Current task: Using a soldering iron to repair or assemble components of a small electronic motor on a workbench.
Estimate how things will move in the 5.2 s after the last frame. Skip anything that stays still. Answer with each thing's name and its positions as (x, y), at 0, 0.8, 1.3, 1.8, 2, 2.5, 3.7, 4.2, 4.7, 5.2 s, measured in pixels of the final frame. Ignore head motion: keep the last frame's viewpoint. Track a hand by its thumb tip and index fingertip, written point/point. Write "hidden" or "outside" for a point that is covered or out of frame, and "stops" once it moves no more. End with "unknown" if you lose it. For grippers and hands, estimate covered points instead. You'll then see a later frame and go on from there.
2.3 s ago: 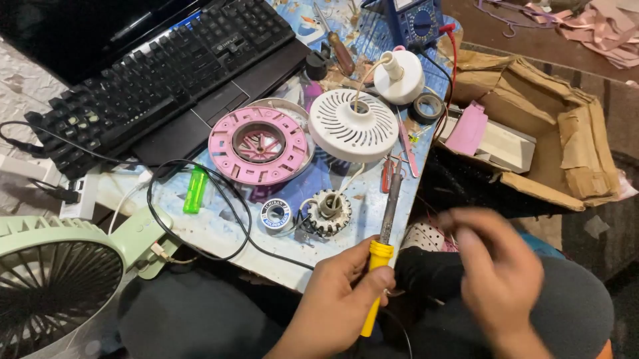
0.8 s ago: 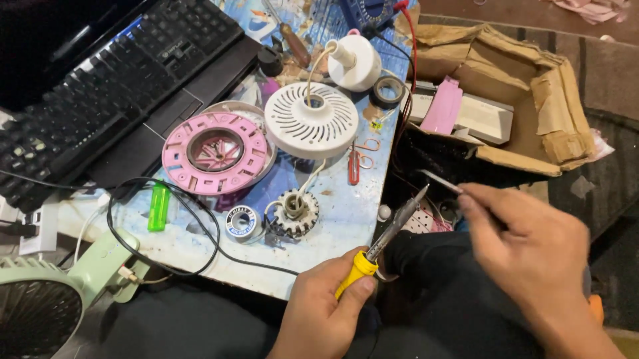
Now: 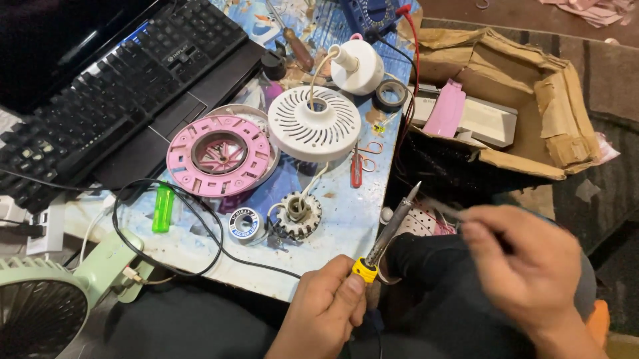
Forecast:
yellow-handled soldering iron: (365, 270) (358, 275) (336, 258) (303, 235) (298, 232) (307, 236) (425, 166) (382, 184) (390, 184) (416, 204)
slim metal tweezers: (451, 212) (443, 190) (407, 160) (373, 133) (369, 137) (366, 149) stops
left hand: (363, 274)/(353, 307) (341, 257)/(365, 304) (319, 252)/(348, 283) (300, 263)/(312, 242) (305, 262)/(308, 236) (332, 268)/(310, 240) (264, 250)/(260, 243) (265, 247)/(256, 220) (239, 268)/(246, 263) (304, 279)/(285, 282)
right hand: (469, 227)/(465, 219) (458, 202)/(452, 201) (417, 166)/(414, 159) (373, 136)/(378, 115) (386, 131)/(389, 118) (325, 317)/(326, 273) (393, 201)/(405, 215) (349, 222)/(370, 232) (397, 207)/(354, 203) (417, 241)/(389, 223)

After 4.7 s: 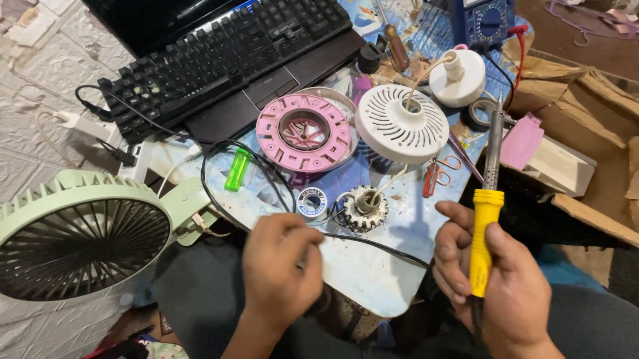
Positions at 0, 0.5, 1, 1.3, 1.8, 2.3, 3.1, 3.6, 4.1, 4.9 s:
yellow-handled soldering iron: (488, 199) (523, 226) (495, 235) (465, 232) (462, 233) (449, 229) (416, 225) (416, 224) (427, 223) (441, 212)
solder spool with blue and white label: (312, 203) (312, 203) (318, 187) (319, 182) (316, 183) (323, 192) stops
left hand: (309, 241)/(317, 238) (368, 269)/(346, 267) (331, 219)/(331, 198) (328, 214)/(330, 202) (316, 234)/(320, 215) (338, 215)/(337, 224) (357, 225)/(355, 231) (351, 225)/(350, 233) (343, 224)/(341, 234) (349, 221)/(348, 226)
right hand: (491, 224)/(438, 209) (516, 263)/(483, 238) (455, 265)/(461, 263) (423, 258)/(436, 255) (422, 256)/(433, 257) (397, 255)/(422, 252) (360, 241)/(382, 237) (360, 245)/(370, 233) (383, 237)/(402, 243) (392, 230)/(415, 231)

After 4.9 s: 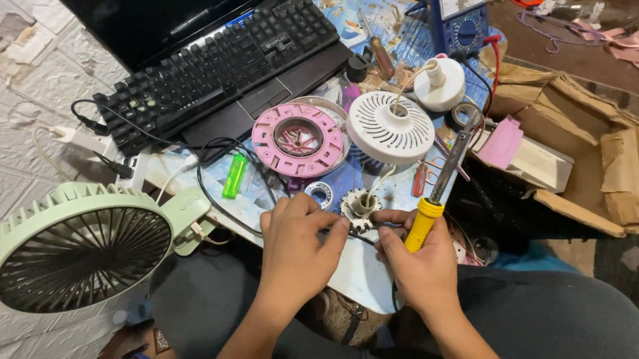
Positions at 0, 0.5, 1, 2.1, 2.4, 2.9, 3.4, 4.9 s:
yellow-handled soldering iron: (430, 208) (426, 207) (425, 206) (455, 202) (435, 218) (434, 259) (412, 284) (430, 255)
solder spool with blue and white label: (318, 195) (318, 195) (318, 195) (318, 195) (318, 195) (316, 208) (319, 222) (298, 221)
left hand: (345, 222)/(343, 226) (330, 225)/(340, 212) (344, 221)/(353, 212) (318, 238)/(327, 227) (327, 247)/(325, 223) (308, 257)/(314, 232) (317, 245)/(329, 243) (352, 264)/(352, 258)
right hand: (386, 229)/(407, 228) (382, 229)/(394, 221) (379, 229)/(395, 220) (406, 220)/(427, 229) (398, 244)/(413, 244) (390, 275)/(406, 287) (371, 299)/(384, 305) (379, 275)/(404, 273)

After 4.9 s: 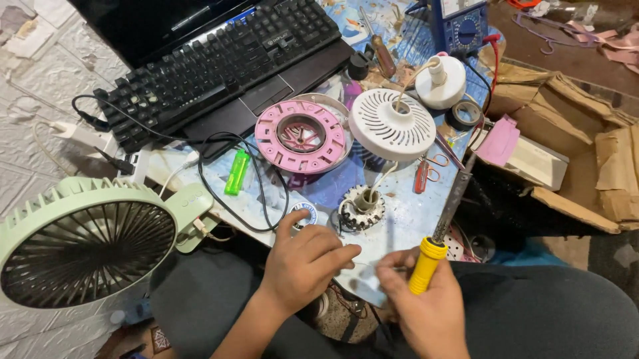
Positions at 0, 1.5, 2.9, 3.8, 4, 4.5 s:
yellow-handled soldering iron: (432, 249) (487, 272) (436, 273) stops
left hand: (357, 258)/(357, 252) (351, 241)/(351, 246) (348, 237)/(347, 241) stops
right hand: (382, 269)/(407, 267) (514, 286)/(500, 268) (452, 286)/(446, 269) stops

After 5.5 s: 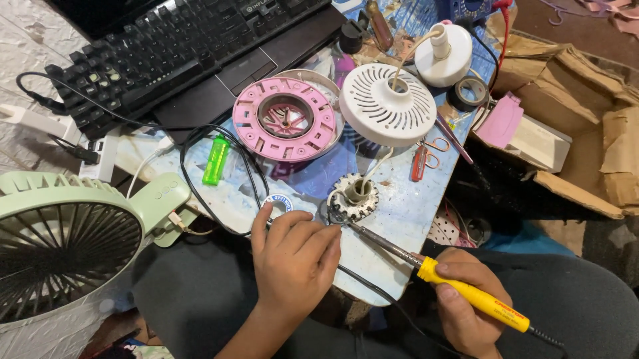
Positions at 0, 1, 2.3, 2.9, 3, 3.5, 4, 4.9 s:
yellow-handled soldering iron: (428, 269) (427, 271) (411, 276) (410, 274) (410, 274) (412, 273) stops
left hand: (338, 233)/(338, 235) (318, 239)/(326, 240) (307, 241)/(315, 247) stops
right hand: (446, 285)/(439, 268) (445, 286)/(440, 267) (428, 289)/(421, 271) (427, 287)/(420, 270) (427, 287)/(419, 270) (431, 286)/(423, 266) (429, 283)/(422, 266) (432, 278)/(429, 263)

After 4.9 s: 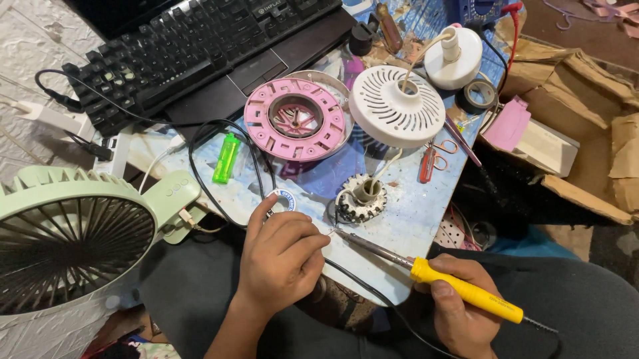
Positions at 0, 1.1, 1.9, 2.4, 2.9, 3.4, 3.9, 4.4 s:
yellow-handled soldering iron: (420, 270) (419, 266) (418, 265) (437, 269) (447, 280) (466, 280) (457, 256) (447, 254)
left hand: (318, 240)/(327, 244) (318, 241)/(327, 243) (318, 237)/(327, 242) (317, 232)/(329, 232) (326, 207)/(331, 227) (331, 203)/(346, 211) (349, 206)/(346, 203) (354, 207)/(348, 209)
right hand: (438, 279)/(435, 264) (440, 273)/(435, 256) (438, 271)/(433, 257) (468, 280)/(450, 261) (480, 285)/(459, 270) (499, 292)/(479, 274) (489, 269)/(469, 254) (477, 271)/(459, 249)

